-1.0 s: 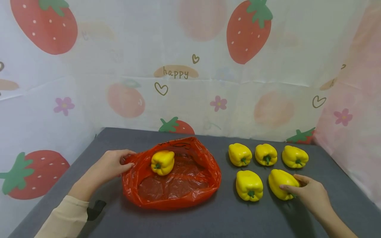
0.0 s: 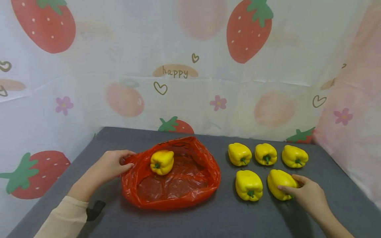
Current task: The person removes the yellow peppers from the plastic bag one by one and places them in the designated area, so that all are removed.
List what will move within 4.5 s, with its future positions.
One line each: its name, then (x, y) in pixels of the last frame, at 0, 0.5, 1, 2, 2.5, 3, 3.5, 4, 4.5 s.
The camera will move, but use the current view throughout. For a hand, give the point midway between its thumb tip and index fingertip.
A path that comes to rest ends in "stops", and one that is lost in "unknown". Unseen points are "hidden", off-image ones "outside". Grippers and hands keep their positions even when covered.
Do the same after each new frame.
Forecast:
yellow bell pepper: (162, 162) (162, 162) (162, 162) (162, 162) (162, 162) (162, 162) (161, 162) (164, 164) (175, 164)
right hand: (277, 176) (277, 175) (255, 157) (184, 154) (174, 156) (170, 155) (169, 155) (174, 157) (181, 158)

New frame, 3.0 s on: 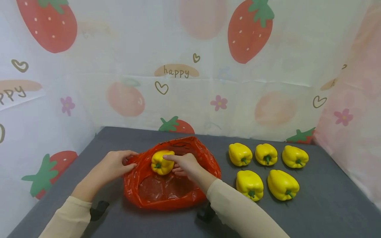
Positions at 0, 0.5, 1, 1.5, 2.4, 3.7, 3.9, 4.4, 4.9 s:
yellow bell pepper: (163, 162) (162, 162) (165, 164) (176, 164) (205, 159) (251, 160) (256, 160) (268, 161) (285, 164)
right hand: (171, 155) (170, 155) (174, 157) (182, 158) (210, 155) (256, 155) (261, 156) (273, 156) (291, 160)

